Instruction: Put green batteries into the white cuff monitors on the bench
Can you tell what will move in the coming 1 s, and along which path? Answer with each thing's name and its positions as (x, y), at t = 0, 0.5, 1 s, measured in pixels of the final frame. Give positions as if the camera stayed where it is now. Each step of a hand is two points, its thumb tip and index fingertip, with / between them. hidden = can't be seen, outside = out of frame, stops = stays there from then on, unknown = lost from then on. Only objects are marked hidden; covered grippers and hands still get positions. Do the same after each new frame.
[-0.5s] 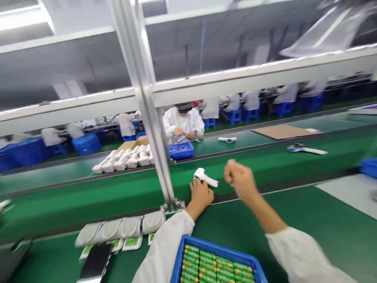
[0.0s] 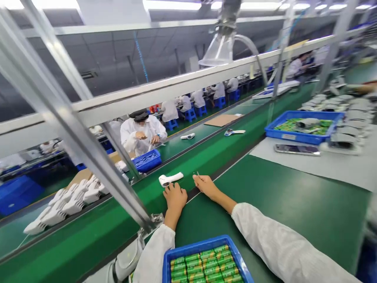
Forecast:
small thin plastic strip: (197, 175) (191, 173) (187, 176)
left hand: (180, 189)/(178, 188) (183, 183)/(185, 184) (187, 183)/(185, 172)

